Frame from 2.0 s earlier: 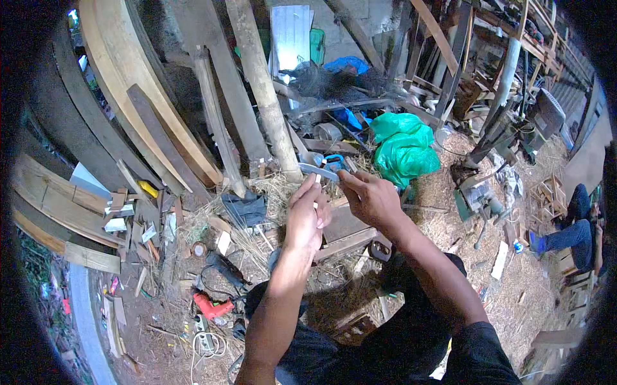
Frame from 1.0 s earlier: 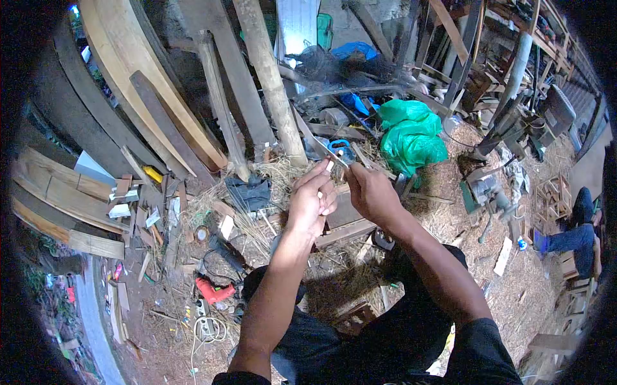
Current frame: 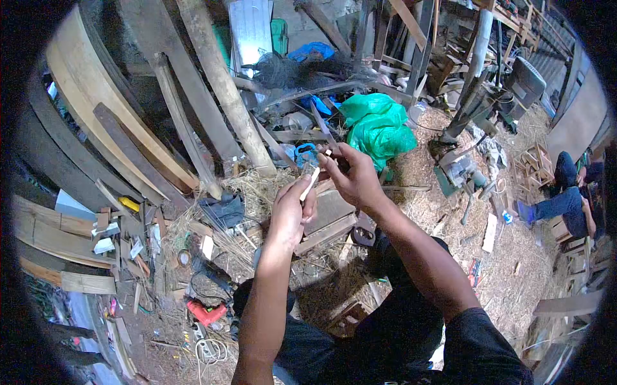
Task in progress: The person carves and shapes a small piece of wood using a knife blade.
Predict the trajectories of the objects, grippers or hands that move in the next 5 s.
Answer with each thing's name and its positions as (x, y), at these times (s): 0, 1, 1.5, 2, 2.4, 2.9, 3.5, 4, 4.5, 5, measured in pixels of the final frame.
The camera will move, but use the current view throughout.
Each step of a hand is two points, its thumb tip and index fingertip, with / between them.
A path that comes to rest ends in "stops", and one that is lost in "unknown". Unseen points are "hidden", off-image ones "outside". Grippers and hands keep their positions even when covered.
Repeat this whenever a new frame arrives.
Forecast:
steel-bladed carving knife: (327, 133) (332, 135) (333, 133) (333, 132) (337, 135) (333, 135) (320, 161) (316, 180) (323, 179) (306, 171)
small U-shaped wooden piece: (310, 183) (300, 174) (301, 173) (301, 171) (302, 169) (297, 163) (285, 198) (314, 200) (319, 205) (303, 194)
left hand: (306, 176)/(315, 183) (272, 164)/(290, 166) (275, 165)/(291, 167) (276, 165)/(292, 166) (284, 165)/(292, 160) (280, 167)/(277, 158) (277, 173)/(283, 163) (312, 185)/(310, 164) (319, 184)/(323, 162) (296, 178)/(304, 177)
right hand: (321, 161)/(322, 153) (325, 161)/(328, 164) (328, 159)/(331, 160) (326, 158)/(335, 163) (325, 158)/(332, 162) (319, 167)/(325, 158) (327, 174)/(318, 167) (337, 195)/(327, 157) (341, 189)/(337, 149) (330, 184)/(320, 168)

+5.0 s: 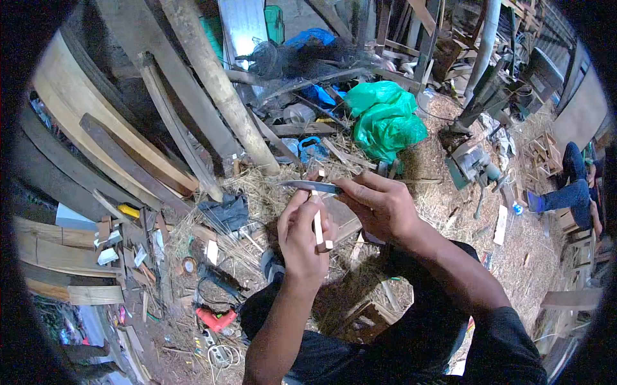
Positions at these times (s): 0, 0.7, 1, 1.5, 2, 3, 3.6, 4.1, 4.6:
steel-bladed carving knife: (320, 187) (296, 192) (325, 140) (326, 163) (348, 159) (336, 167) (328, 172) (305, 170) (297, 174)
small U-shaped wooden piece: (318, 218) (290, 222) (286, 220) (296, 204) (309, 185) (325, 211) (303, 202) (305, 203) (300, 216)
left hand: (309, 198)/(318, 197) (283, 201)/(293, 185) (277, 201)/(286, 182) (279, 182)/(279, 170) (293, 180)/(286, 177) (327, 194)/(326, 190) (296, 185)/(305, 173) (305, 196)/(313, 184) (304, 207)/(307, 194)
right hand: (348, 201)/(337, 183) (326, 203)/(311, 187) (345, 164)/(343, 155) (333, 189)/(338, 200) (343, 184)/(344, 180) (341, 192)/(338, 172) (349, 200)/(330, 168) (342, 211)/(318, 163) (339, 220)/(304, 179)

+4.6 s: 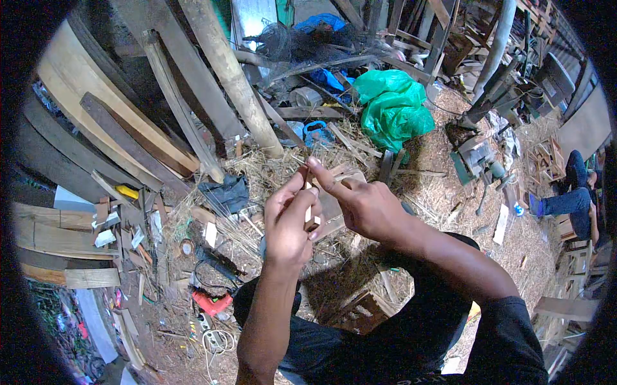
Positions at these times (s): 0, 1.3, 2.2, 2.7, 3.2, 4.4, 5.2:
steel-bladed carving knife: (308, 154) (313, 151) (308, 161) (314, 150) (310, 161) (313, 150) (317, 144)
small U-shaped wooden piece: (309, 198) (307, 189) (318, 204) (303, 185) (307, 198) (306, 186) (301, 180)
left hand: (314, 189)/(318, 176) (308, 171)/(318, 151) (322, 188)/(321, 194) (301, 171)/(312, 155) (309, 184)/(315, 173) (305, 175)/(322, 159) (299, 169)/(305, 175)
right hand: (348, 205)/(314, 160) (358, 192)/(329, 152) (357, 203)/(319, 165) (354, 190)/(324, 151) (350, 198)/(318, 164) (352, 191)/(321, 154) (357, 186)/(331, 146)

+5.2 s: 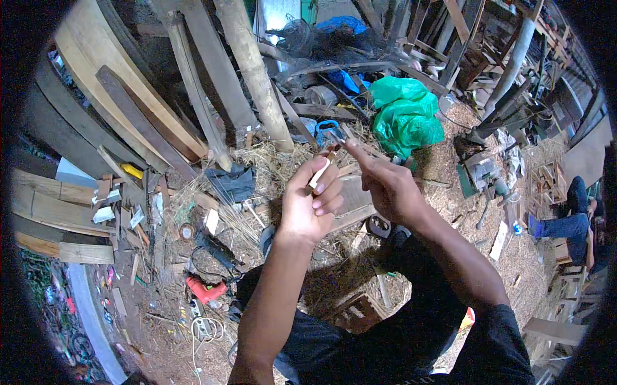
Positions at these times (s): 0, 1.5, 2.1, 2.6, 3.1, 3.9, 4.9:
steel-bladed carving knife: (338, 139) (328, 153) (367, 115) (363, 125) (349, 137) (316, 180) (326, 187)
small U-shaped wooden piece: (321, 170) (321, 174) (327, 176) (312, 175) (314, 170) (302, 191) (303, 196)
left hand: (320, 159)/(325, 166) (324, 163)/(326, 161) (326, 173)/(334, 164) (301, 148)/(300, 137) (304, 149)/(302, 139) (285, 170)/(293, 163) (321, 186)/(311, 147)
right hand: (371, 183)/(352, 141) (367, 174)/(341, 151) (384, 142)/(377, 114) (365, 147)/(354, 156) (356, 153)/(345, 154) (337, 198)/(326, 175) (346, 205)/(338, 182)

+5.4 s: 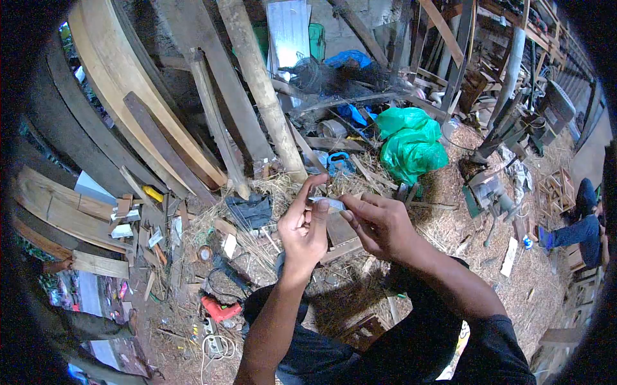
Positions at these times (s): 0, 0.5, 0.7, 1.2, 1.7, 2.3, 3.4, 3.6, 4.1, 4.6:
steel-bladed carving knife: (333, 203) (335, 197) (347, 180) (341, 198) (345, 203) (345, 203) (343, 205) (342, 205) (343, 206) (372, 157)
small U-shaped wooden piece: (312, 210) (312, 208) (311, 196) (322, 194) (328, 199) (330, 205) (324, 202) (323, 203) (321, 216) (317, 196)
left hand: (326, 198)/(318, 173) (324, 197)/(317, 178) (322, 189)/(323, 177) (318, 192)/(329, 187) (348, 201)/(337, 202) (343, 203)/(335, 194) (341, 206)/(334, 199) (342, 207)/(334, 198) (334, 206)/(328, 210) (332, 197)/(330, 198)
right hand: (350, 222)/(343, 198) (351, 211)/(347, 195) (361, 197)/(358, 182) (358, 209)/(351, 193) (364, 214)/(357, 198) (371, 220)/(356, 197) (363, 217)/(353, 200) (362, 217)/(352, 201) (368, 221)/(355, 201) (386, 176)/(382, 167)

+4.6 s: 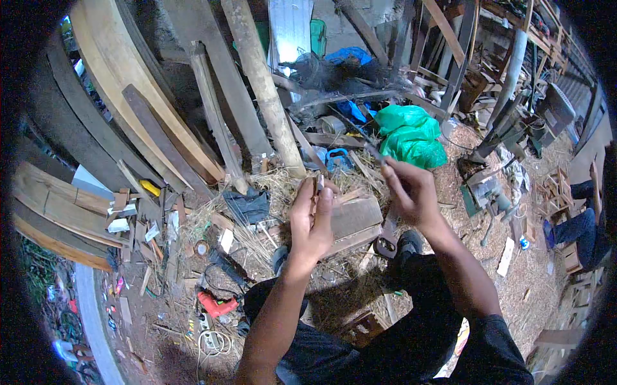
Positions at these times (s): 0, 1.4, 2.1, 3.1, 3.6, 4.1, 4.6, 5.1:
steel-bladed carving knife: (374, 152) (350, 197) (357, 174) (357, 201) (353, 203) (355, 195) (355, 200) (353, 204)
small U-shaped wooden piece: (318, 190) (330, 194) (333, 213) (333, 202) stops
left hand: (333, 191)/(331, 192) (345, 194)/(338, 196) (348, 196)/(339, 205) (340, 206)/(346, 200) (343, 209)/(340, 205) (349, 207)/(343, 206) (347, 211)/(340, 206) (353, 207)/(344, 199)
right hand: (387, 171)/(383, 162) (366, 207)/(360, 193) (374, 189)/(370, 177) (376, 209)/(367, 196) (370, 214)/(363, 200) (371, 206)/(365, 193) (371, 211)/(364, 198) (370, 213)/(362, 199)

